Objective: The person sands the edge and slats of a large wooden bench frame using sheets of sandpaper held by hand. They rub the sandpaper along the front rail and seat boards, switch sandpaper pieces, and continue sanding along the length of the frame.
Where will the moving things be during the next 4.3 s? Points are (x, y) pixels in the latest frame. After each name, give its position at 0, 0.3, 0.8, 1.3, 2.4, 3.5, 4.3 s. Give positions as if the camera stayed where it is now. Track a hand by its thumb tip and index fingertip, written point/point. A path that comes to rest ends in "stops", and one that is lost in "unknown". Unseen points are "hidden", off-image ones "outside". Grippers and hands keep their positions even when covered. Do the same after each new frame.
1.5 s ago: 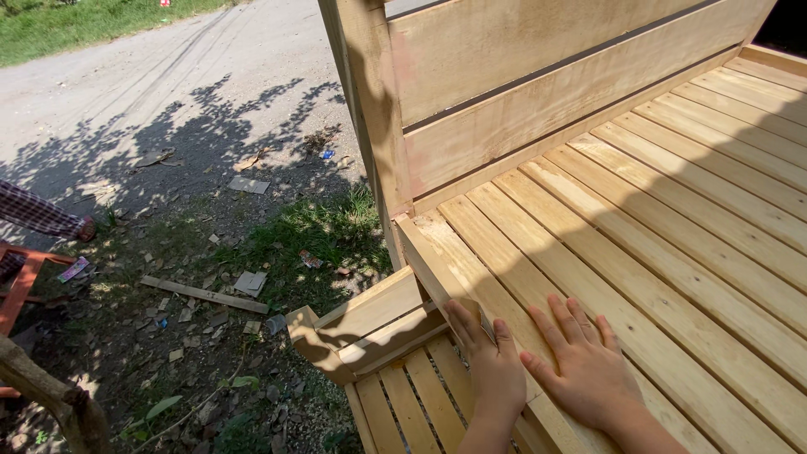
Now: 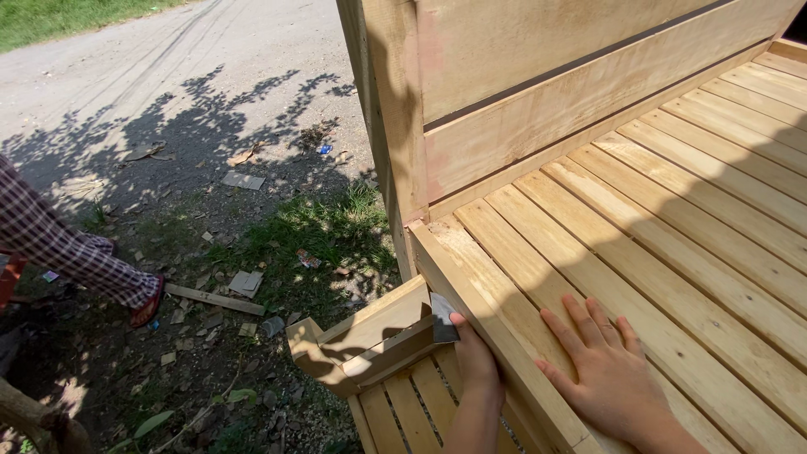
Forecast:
sandpaper sheet, dark grit with tan backing: (443, 319) (431, 309) (438, 324) (419, 301) (518, 417) (420, 295) (439, 297)
left hand: (442, 295)/(466, 286) (438, 298)/(458, 296) (443, 309)/(457, 306) (432, 308)/(457, 312) (527, 416)/(556, 407) (423, 279)/(455, 270) (446, 290)/(433, 266)
right hand: (538, 361)/(543, 302) (537, 362)/(541, 305) (535, 365)/(537, 304) (538, 366)/(541, 308) (587, 380)/(584, 333) (525, 349)/(527, 302) (526, 347)/(529, 301)

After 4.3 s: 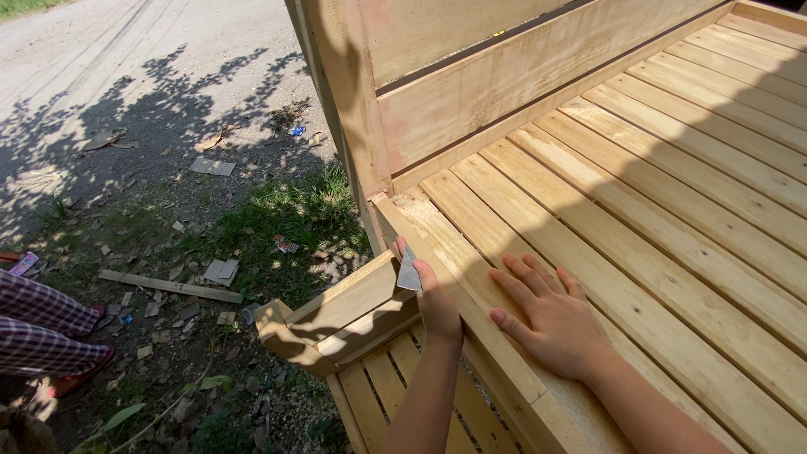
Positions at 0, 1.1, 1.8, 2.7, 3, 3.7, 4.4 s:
sandpaper sheet, dark grit with tan backing: (409, 271) (450, 319) (465, 345) (492, 372) (496, 373) (505, 387) (484, 372)
left hand: (414, 264)/(402, 241) (462, 319)/(475, 299) (480, 348)/(481, 325) (502, 372)/(486, 342) (505, 374)/(486, 344) (507, 370)/(484, 335) (494, 372)/(475, 345)
right hand: (493, 314)/(498, 270) (550, 364)/(551, 314) (579, 407)/(554, 355) (561, 408)/(547, 344) (563, 409)/(551, 343) (559, 414)/(547, 346) (552, 413)/(544, 342)

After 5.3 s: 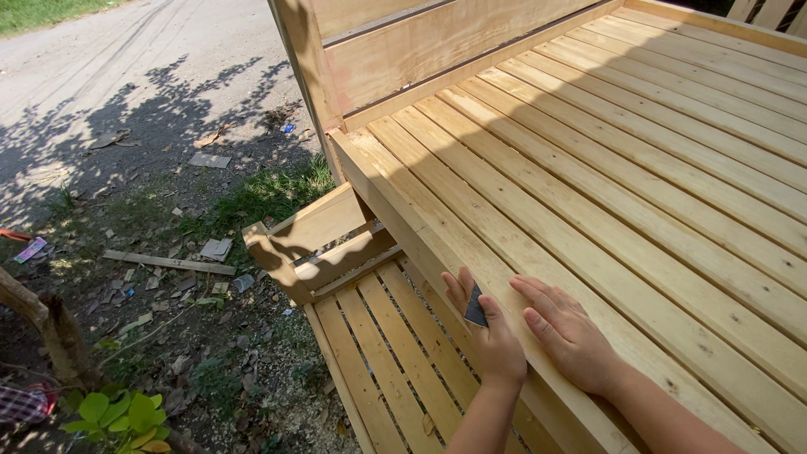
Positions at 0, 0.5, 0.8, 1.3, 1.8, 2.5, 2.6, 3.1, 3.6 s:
sandpaper sheet, dark grit with tan backing: (475, 306) (538, 343) outside (552, 433) (556, 393) outside outside outside outside
left hand: (480, 295)/(459, 270) (553, 335)/(522, 303) outside/(579, 412) (547, 408)/(533, 373) (577, 383)/(533, 340) outside outside outside/(704, 443) outside/(659, 418)
right hand: (529, 313)/(514, 281) (631, 377)/(623, 335) (686, 424)/(675, 373) (660, 435)/(653, 380) (667, 440)/(664, 383) outside outside outside outside

